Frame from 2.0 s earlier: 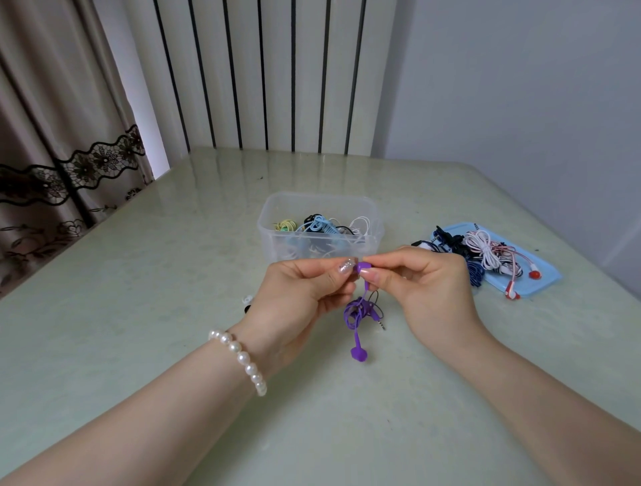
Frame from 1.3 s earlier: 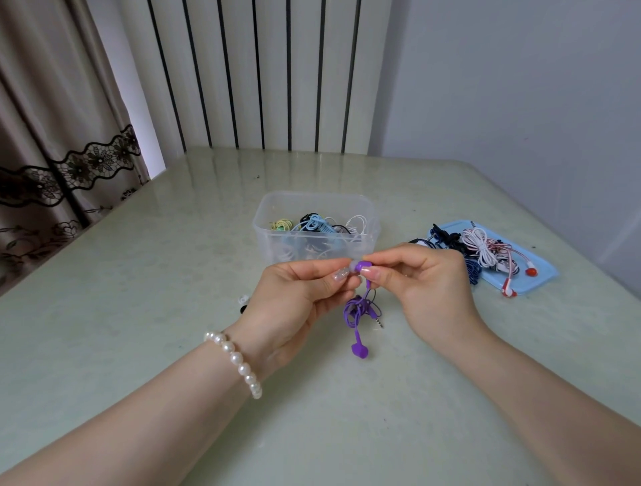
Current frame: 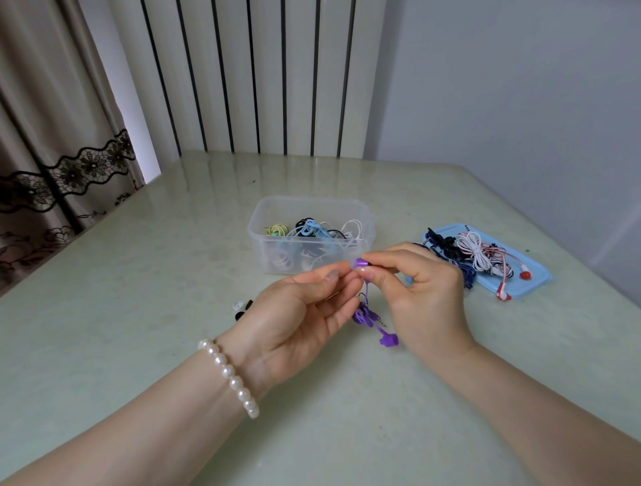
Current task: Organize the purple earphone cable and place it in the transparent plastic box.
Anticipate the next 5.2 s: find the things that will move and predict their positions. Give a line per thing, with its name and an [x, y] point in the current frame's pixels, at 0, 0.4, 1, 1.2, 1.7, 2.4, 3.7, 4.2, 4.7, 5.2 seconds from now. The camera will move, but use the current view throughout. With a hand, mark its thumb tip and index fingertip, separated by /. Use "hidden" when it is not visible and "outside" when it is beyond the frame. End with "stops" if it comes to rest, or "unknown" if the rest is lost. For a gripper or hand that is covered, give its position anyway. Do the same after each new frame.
purple earphones: [366, 314] [357, 315] [341, 323] [329, 315] [334, 298] [333, 293] [361, 297] [369, 302] [364, 311] [369, 317]
translucent ear tip: [348, 269] [347, 270] hidden hidden hidden hidden [340, 312] hidden hidden hidden
translucent ear tip: hidden hidden hidden hidden hidden hidden hidden [325, 282] [341, 286] [342, 283]
left hand: [342, 279]/[361, 268] [342, 278]/[349, 269] [332, 283]/[340, 271] [323, 275]/[330, 268] [327, 287]/[332, 266] [333, 268]/[334, 264] [282, 336]/[295, 324] [321, 287]/[327, 285] [339, 285]/[345, 286] [341, 285]/[347, 287]
right hand: [366, 264]/[357, 257] [354, 274]/[351, 265] [358, 268]/[347, 262] [343, 328]/[368, 328] [321, 355]/[329, 329] [328, 318]/[340, 323] [374, 281]/[356, 272] [365, 265]/[359, 266] [350, 274]/[344, 279] [346, 277]/[345, 282]

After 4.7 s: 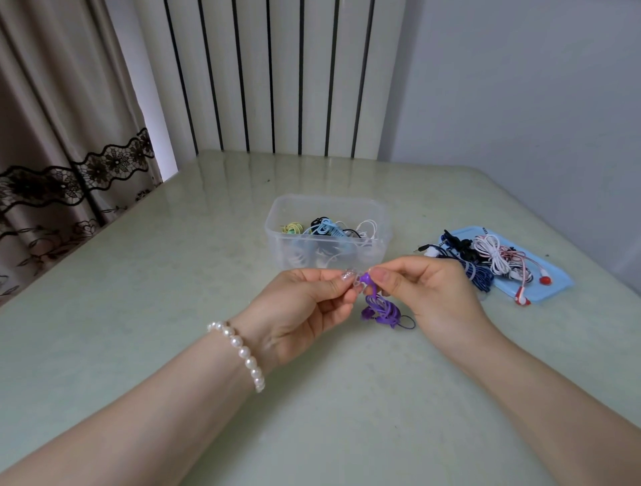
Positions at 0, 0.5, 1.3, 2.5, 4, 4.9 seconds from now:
purple earphones: [382, 309] [386, 315] [391, 313] [384, 314] [385, 322] [387, 325]
left hand: [356, 283]/[362, 284] [358, 283]/[363, 285] [360, 286]/[373, 286] [365, 280]/[368, 265] [376, 284]/[367, 286] [374, 282]/[377, 274]
right hand: [367, 272]/[362, 276] [363, 275]/[362, 280] [368, 271]/[370, 280] [370, 259]/[362, 275] [378, 261]/[363, 270] [371, 256]/[360, 274]

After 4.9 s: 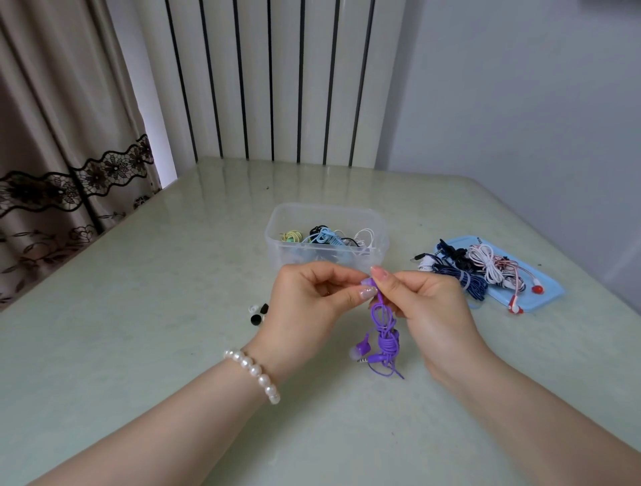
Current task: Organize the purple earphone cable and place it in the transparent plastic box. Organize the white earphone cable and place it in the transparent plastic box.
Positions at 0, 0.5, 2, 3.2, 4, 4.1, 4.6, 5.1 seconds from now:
purple earphones: [385, 333] [364, 295] [347, 233] stops
white earphones: [428, 264] [428, 264] [426, 277] [426, 234] [389, 271] [376, 289] [362, 313] [383, 322]
dark blue earphones: [465, 281] [465, 281] hidden [416, 268] [406, 295] [402, 301] hidden hidden
light blue earphones: hidden hidden hidden [425, 285] [419, 274] [419, 273] [415, 265] [415, 265]
translucent ear tip: [355, 354] [339, 308] hidden hidden hidden hidden hidden hidden
left hand: [372, 291]/[375, 283] [340, 271]/[341, 263] [325, 286]/[327, 288] [324, 285]/[327, 287] [321, 284]/[323, 286] [314, 276]/[317, 276] [279, 284]/[285, 277] [295, 282]/[296, 284]
right hand: [369, 265]/[359, 282] [357, 297]/[358, 294] [434, 269]/[404, 261] [432, 236]/[430, 227] [370, 248]/[400, 255] [350, 265]/[376, 272] [342, 294]/[329, 285] [340, 290]/[332, 298]

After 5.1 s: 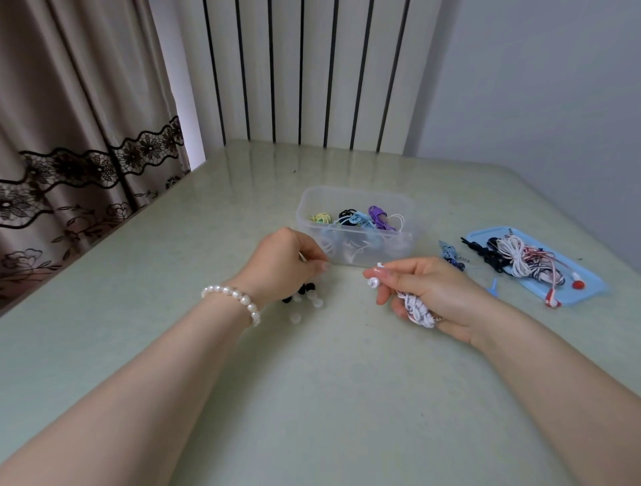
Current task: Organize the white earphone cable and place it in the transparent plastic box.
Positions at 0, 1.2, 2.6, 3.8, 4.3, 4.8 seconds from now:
white earphones: [415, 307] [398, 291] [418, 291] [413, 302] [410, 301] [415, 296]
whitish ear tip: hidden [372, 254] [371, 252] [379, 266] [383, 263] [385, 248]
left hand: [325, 264]/[326, 265] [364, 261]/[376, 253] [363, 262]/[372, 252] [371, 270]/[382, 264] [375, 270]/[385, 262] [362, 256]/[371, 251]
right hand: [371, 273]/[362, 281] [386, 258]/[376, 245] [389, 248]/[383, 247] [382, 260]/[382, 271] [387, 257]/[383, 267] [395, 248]/[379, 257]

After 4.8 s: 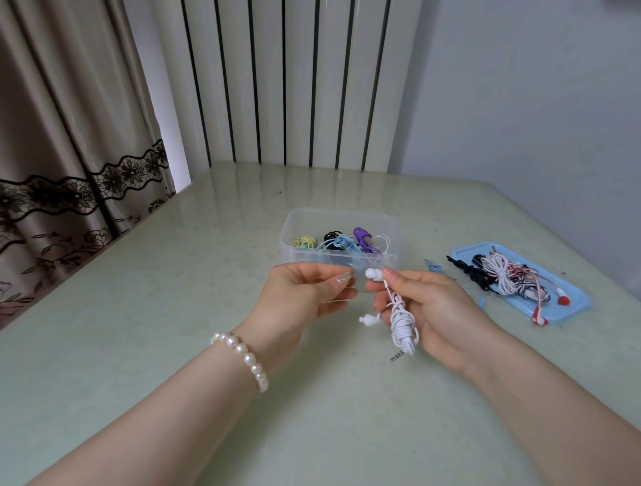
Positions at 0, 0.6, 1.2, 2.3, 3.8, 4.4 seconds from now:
white earphones: [402, 323] [390, 334] [392, 335] [380, 327] [382, 326] [389, 310]
whitish ear tip: [370, 274] [362, 343] [363, 344] hidden hidden hidden
whitish ear tip: hidden [304, 331] [305, 331] [356, 287] [369, 288] [378, 264]
left hand: [346, 282]/[355, 277] [296, 299]/[306, 296] [306, 329]/[316, 323] [352, 294]/[358, 287] [357, 293]/[366, 287] [345, 283]/[350, 282]
right hand: [380, 272]/[364, 282] [356, 319]/[353, 299] [353, 320]/[349, 309] [372, 287]/[377, 274] [369, 287]/[378, 285] [386, 265]/[399, 258]

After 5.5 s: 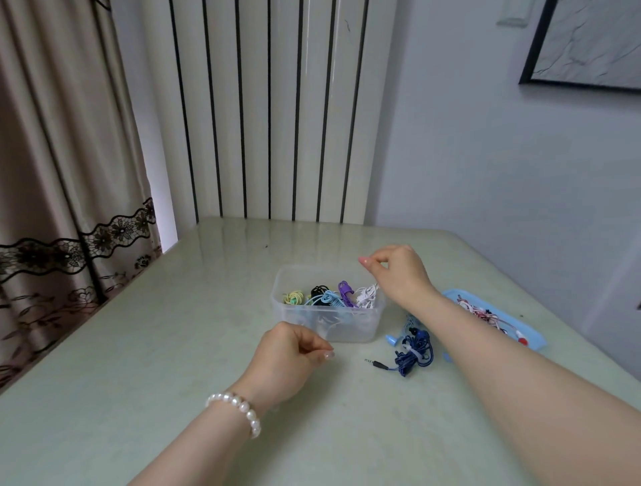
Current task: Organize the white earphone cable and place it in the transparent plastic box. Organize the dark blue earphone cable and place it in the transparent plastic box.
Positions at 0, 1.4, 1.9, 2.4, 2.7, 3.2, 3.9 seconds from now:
dark blue earphones: [414, 351] [415, 333] [384, 327] [396, 323] [394, 372] [388, 372] [392, 393]
left hand: [333, 350]/[334, 353] [314, 334]/[314, 341] [339, 313]/[368, 323] [380, 373]/[389, 365] [347, 350]/[360, 354] [346, 338]/[372, 361] [299, 330]/[308, 330]
right hand: [359, 254]/[362, 266] [399, 335]/[390, 326] [392, 309]/[384, 283] [397, 325]/[400, 305] [391, 358]/[398, 358] [348, 372]/[345, 357] [371, 336]/[359, 333]

